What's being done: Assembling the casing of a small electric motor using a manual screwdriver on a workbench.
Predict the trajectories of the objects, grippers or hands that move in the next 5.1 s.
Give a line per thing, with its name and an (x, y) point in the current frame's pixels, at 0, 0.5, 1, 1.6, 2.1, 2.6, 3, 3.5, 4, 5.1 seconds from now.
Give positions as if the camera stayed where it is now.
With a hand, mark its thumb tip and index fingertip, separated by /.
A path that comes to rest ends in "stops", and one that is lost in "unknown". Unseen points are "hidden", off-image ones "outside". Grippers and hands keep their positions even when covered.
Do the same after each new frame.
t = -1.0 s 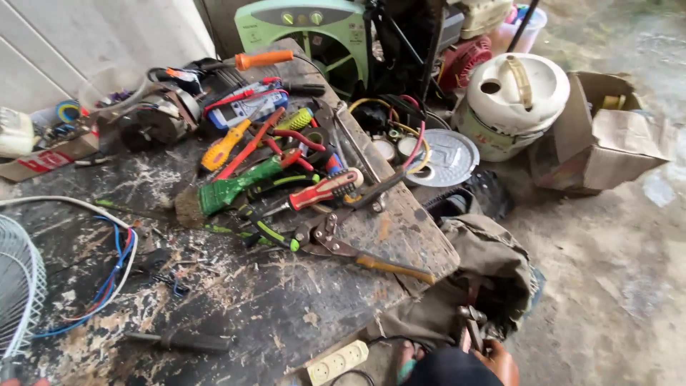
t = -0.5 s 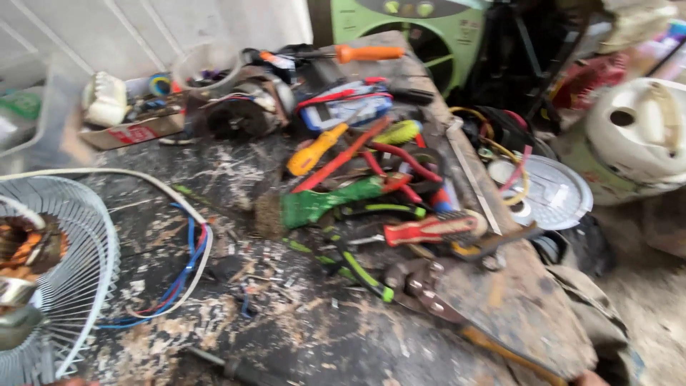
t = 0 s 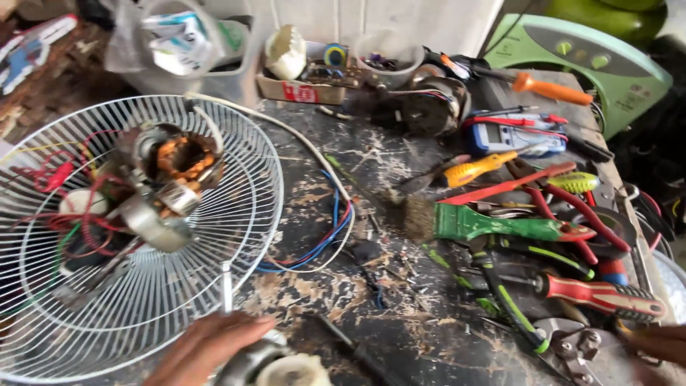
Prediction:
small electric motor with white plastic gearbox and cable: (273, 368) (258, 376) outside outside (299, 380) (318, 368) outside outside outside outside
black-handled screwdriver: (367, 360) (367, 360) (367, 360) (367, 360) hidden hidden hidden hidden hidden outside
left hand: outside/(264, 322) outside/(261, 299) outside/(278, 329) outside/(291, 326) outside/(291, 341) outside/(291, 322) outside/(273, 374) (250, 325)/(273, 329) outside/(289, 361) (260, 363)/(295, 344)
right hand: (582, 343)/(582, 330) (417, 292)/(416, 287) (417, 294)/(415, 288) (416, 352)/(399, 331) outside/(328, 369) (362, 361)/(360, 359) (372, 384)/(361, 374) (338, 375)/outside outside outside

